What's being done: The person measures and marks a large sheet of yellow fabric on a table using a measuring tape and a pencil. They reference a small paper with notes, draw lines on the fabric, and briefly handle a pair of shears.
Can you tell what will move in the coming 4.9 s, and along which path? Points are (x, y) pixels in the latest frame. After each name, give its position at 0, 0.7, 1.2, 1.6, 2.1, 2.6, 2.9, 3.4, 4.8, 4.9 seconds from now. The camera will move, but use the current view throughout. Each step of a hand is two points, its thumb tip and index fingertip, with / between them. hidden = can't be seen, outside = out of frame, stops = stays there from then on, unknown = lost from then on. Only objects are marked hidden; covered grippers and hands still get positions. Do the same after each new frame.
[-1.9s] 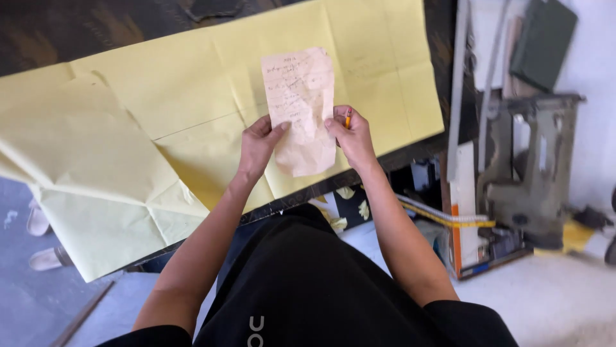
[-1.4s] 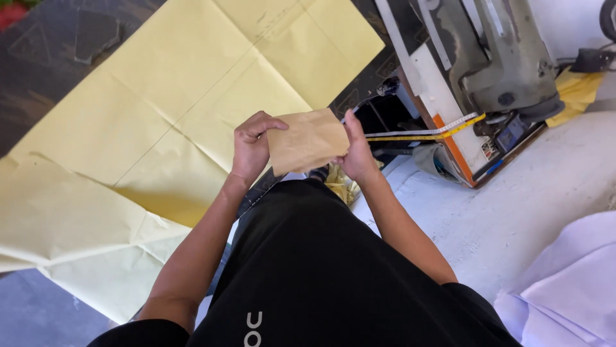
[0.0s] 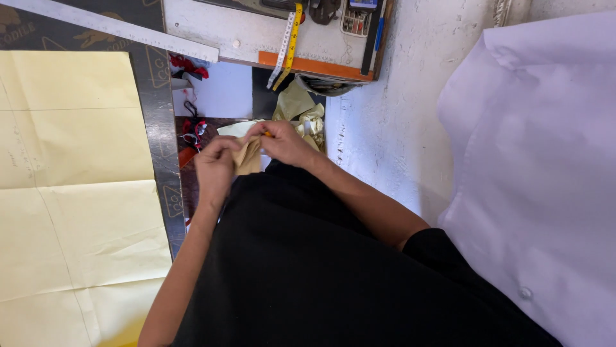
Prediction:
small handwritten paper note: (248, 155) (339, 121) (319, 108) (313, 97) hidden hidden hidden hidden hidden hidden
orange pencil: (267, 134) (362, 123) (348, 102) (327, 96) hidden hidden hidden hidden hidden hidden
large yellow sheet: (72, 212) (72, 212) (72, 212) (72, 212) (72, 212) (106, 267) (93, 246) (81, 248) (104, 225) (92, 233)
left hand: (229, 150)/(239, 144) (320, 113)/(326, 101) (309, 118)/(312, 105) (309, 125)/(314, 105) (188, 168)/(170, 160) (109, 274)/(93, 286) (93, 265)/(75, 274) (97, 241)/(74, 252) (140, 345)/(166, 340) outside
right hand: (262, 141)/(243, 137) (348, 121)/(346, 121) (332, 105)/(330, 99) (319, 96)/(320, 95) (302, 99)/(318, 89) (103, 169)/(91, 157) (121, 113)/(112, 107) (0, 7)/outside (99, 58)/(79, 35) (79, 68)/(60, 41)

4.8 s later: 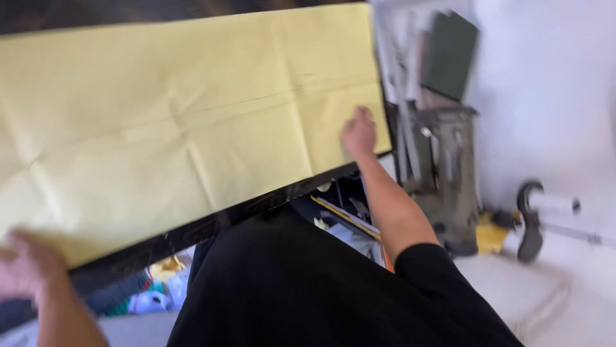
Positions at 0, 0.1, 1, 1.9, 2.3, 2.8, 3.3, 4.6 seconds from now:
large yellow sheet: (178, 130) (173, 125) (185, 121) (187, 137) (183, 115) stops
yellow measuring tape: (345, 216) (345, 216) (345, 216) hidden hidden hidden hidden (400, 224)
flat black weight: (70, 7) (70, 7) (70, 7) (70, 7) (59, 7) outside outside hidden
left hand: (4, 230)/(15, 255) (15, 255)/(3, 247) (233, 165)/(216, 141) (230, 168)/(216, 150) (117, 18)/outside outside outside (277, 190)/(282, 183)
right hand: (350, 123)/(358, 108) (347, 117)/(357, 102) (375, 204)/(373, 197) (344, 125)/(348, 108) (346, 121)/(346, 109) unknown

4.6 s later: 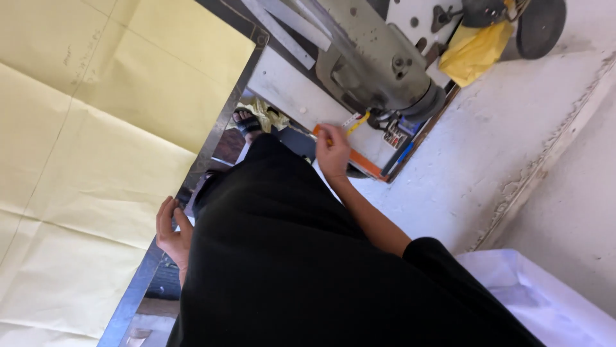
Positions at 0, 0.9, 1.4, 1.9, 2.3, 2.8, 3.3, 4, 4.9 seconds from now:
yellow measuring tape: (354, 123) (109, 260) (61, 319) (90, 296) (101, 300) (36, 276) (21, 246) outside outside
left hand: (174, 210)/(173, 201) outside outside (119, 297)/(130, 287) outside (91, 140)/(77, 126) (82, 110)/(90, 119) (66, 19)/(74, 43) (76, 23)/(78, 39)
right hand: (323, 130)/(324, 124) (241, 201)/(250, 196) (254, 216)/(252, 202) (94, 215)/(100, 214) unknown

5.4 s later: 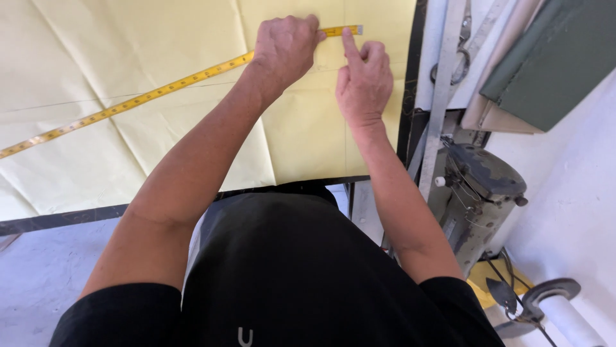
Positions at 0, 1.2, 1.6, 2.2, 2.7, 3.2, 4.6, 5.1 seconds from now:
orange pencil: hidden (352, 42) (240, 52) (238, 56) (214, 84) (209, 82) (30, 80) (22, 94)
yellow measuring tape: (154, 94) (112, 87) (115, 88) (120, 85) (103, 89) (46, 93) (22, 65) (128, 58)
left hand: (320, 34)/(303, 39) (208, 40)/(197, 55) (213, 40)/(200, 52) (211, 40)/(201, 53) (212, 37)/(199, 48) (131, 48)/(125, 60) (10, 65)/(2, 74) (15, 74)/(1, 84)
right hand: (355, 61)/(348, 31) (344, 39)/(336, 37) (223, 50)/(217, 44) (223, 52)/(217, 51) (198, 71)/(191, 55) (194, 70)/(191, 51) (11, 76)/(5, 76) (9, 90)/(13, 97)

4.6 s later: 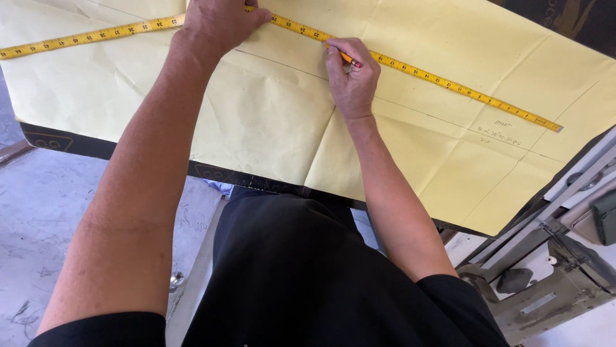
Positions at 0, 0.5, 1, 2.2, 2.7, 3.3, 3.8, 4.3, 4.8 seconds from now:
orange pencil: (346, 58) (325, 64) hidden (225, 23) outside outside outside (238, 142) (422, 197)
yellow measuring tape: (279, 21) (332, 53) (297, 31) (316, 37) (332, 44) (325, 41) (328, 37) (326, 24) (310, 11)
left hand: (270, 17)/(254, 19) (254, 21)/(236, 24) (266, 19)/(255, 16) outside outside outside outside outside unknown
right hand: (332, 47)/(325, 44) (322, 57)/(314, 62) (285, 63)/(284, 43) (218, 15)/outside outside outside outside (232, 144)/(231, 136) (421, 190)/(418, 186)

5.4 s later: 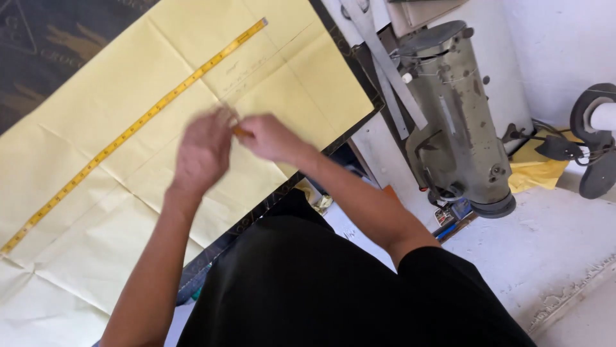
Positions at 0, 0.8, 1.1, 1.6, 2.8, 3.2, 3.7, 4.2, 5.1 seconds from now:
orange pencil: (240, 131) (228, 189) (218, 183) (182, 214) hidden hidden hidden outside hidden
metal tailor's shears: (354, 8) outside outside (275, 149) outside outside outside outside outside
metal L-square ruler: (383, 60) (344, 52) (323, 51) (323, 51) (323, 51) hidden hidden hidden hidden
left hand: (231, 131)/(230, 112) (229, 201)/(232, 195) (221, 188)/(223, 175) (179, 217)/(183, 199) outside outside outside outside outside
right hand: (242, 139)/(239, 137) (347, 2)/outside (345, 6)/outside (296, 157)/(294, 120) outside outside outside outside outside

